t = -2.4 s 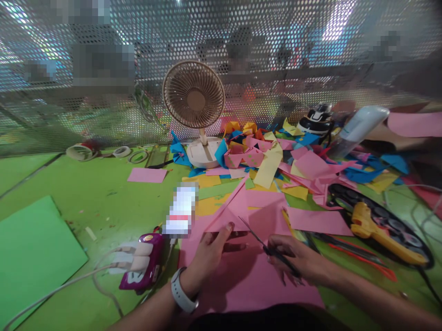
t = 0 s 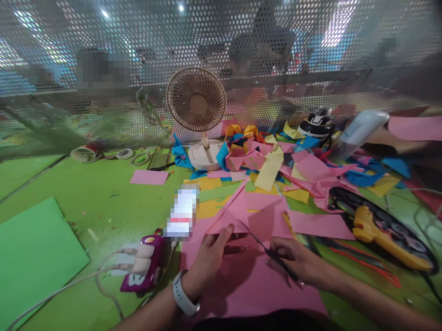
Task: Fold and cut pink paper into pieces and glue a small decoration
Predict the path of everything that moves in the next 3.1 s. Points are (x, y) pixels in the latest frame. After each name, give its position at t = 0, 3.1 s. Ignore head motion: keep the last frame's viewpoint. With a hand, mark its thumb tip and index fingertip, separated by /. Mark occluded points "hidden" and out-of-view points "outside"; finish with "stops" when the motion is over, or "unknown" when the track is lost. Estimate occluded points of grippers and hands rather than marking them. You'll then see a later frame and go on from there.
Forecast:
folded pink paper piece: (232, 213) (243, 224)
left hand: (233, 230)/(240, 235) (240, 235)/(249, 244)

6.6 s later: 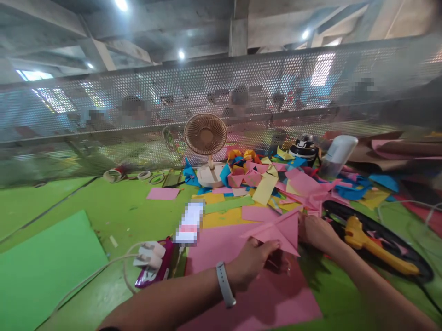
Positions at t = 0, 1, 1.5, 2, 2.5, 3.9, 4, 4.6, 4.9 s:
folded pink paper piece: (280, 232) (251, 241) (250, 246) (250, 250) (250, 248) (251, 246) stops
left hand: (282, 242)/(287, 265) (245, 256)/(245, 257) (236, 262)/(248, 251) (236, 266)/(247, 251) (236, 265)/(248, 252) (239, 264)/(249, 251) (242, 264)/(252, 251) (247, 265)/(255, 252) (247, 265)/(256, 251)

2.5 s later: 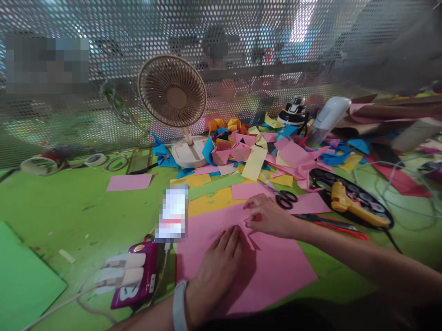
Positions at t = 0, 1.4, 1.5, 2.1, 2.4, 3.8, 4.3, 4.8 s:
left hand: (232, 252)/(242, 235) (235, 251)/(245, 235) (240, 251)/(248, 235) (245, 251)/(252, 235) (245, 250)/(252, 235) (249, 256)/(251, 232) (251, 258)/(251, 234) (259, 261)/(251, 231)

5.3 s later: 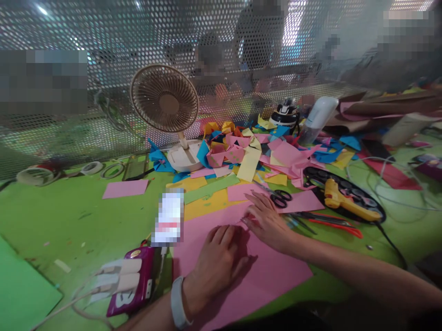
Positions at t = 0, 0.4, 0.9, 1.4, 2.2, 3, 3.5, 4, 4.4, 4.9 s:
left hand: (252, 259)/(247, 234) (253, 259)/(246, 234) (249, 260)/(248, 236) (250, 261)/(248, 238) (253, 264)/(251, 247) (252, 230)/(241, 250) (241, 227)/(234, 245) (246, 267)/(235, 227) (241, 259)/(235, 226) (230, 247)/(235, 227)
right hand: (244, 220)/(245, 218) (250, 254)/(241, 225) (252, 256)/(241, 225) (260, 251)/(249, 223) (260, 230)/(268, 234) (249, 233)/(262, 236) (249, 233)/(261, 235) (251, 245)/(269, 246) (246, 246)/(267, 251) (251, 237)/(250, 232)

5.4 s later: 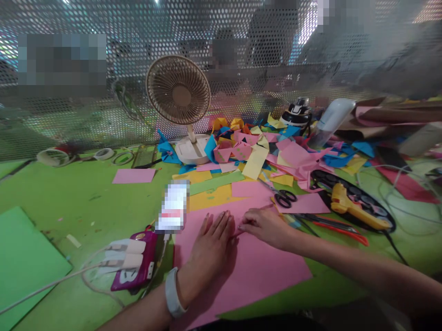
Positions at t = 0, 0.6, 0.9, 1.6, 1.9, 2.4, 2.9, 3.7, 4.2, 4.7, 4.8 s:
left hand: (231, 239)/(237, 220) (234, 252)/(244, 239) (235, 252)/(247, 238) (239, 252)/(246, 231) (241, 253)/(245, 231) (241, 253)/(244, 233) (242, 251)/(245, 233) (242, 251)/(246, 231) (246, 254)/(246, 234) (247, 256)/(244, 236) (247, 257)/(244, 237)
right hand: (241, 226)/(245, 231) (242, 223)/(244, 225) (245, 221)/(244, 221) (244, 220)/(245, 224) (245, 221)/(245, 224) (247, 223)/(247, 225) (246, 226)/(249, 228) (245, 226)/(249, 229) (245, 229)/(248, 229) (249, 230)/(247, 226) (249, 229)/(246, 225)

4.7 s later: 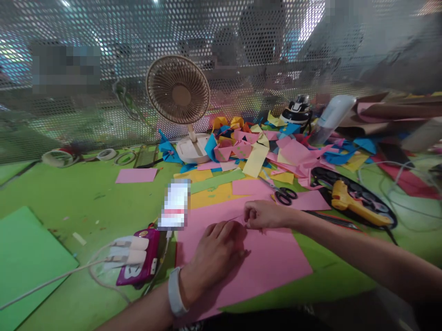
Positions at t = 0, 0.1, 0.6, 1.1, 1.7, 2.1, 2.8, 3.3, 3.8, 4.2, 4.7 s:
folded pink paper piece: (241, 222) (241, 222) (240, 223) (241, 225) (237, 227) (239, 208) (238, 192) (232, 200) (223, 196) (244, 208) (232, 221)
left hand: (247, 252)/(245, 233) (247, 253)/(245, 234) (237, 233)/(234, 234) (248, 230)/(239, 246) (233, 240)/(225, 254) (237, 208)/(230, 226) (215, 184)/(208, 178) (234, 197)/(227, 214) (224, 194)/(226, 202) (256, 229)/(261, 243) (239, 208)/(235, 201)
right hand: (249, 227)/(247, 223) (249, 226)/(247, 222) (250, 229)/(248, 223) (251, 228)/(249, 224) (250, 229)/(251, 226) (251, 214)/(251, 209) (250, 194)/(254, 196) (248, 200)/(248, 201) (258, 193)/(246, 188) (257, 193)/(257, 194) (253, 193)/(248, 184)

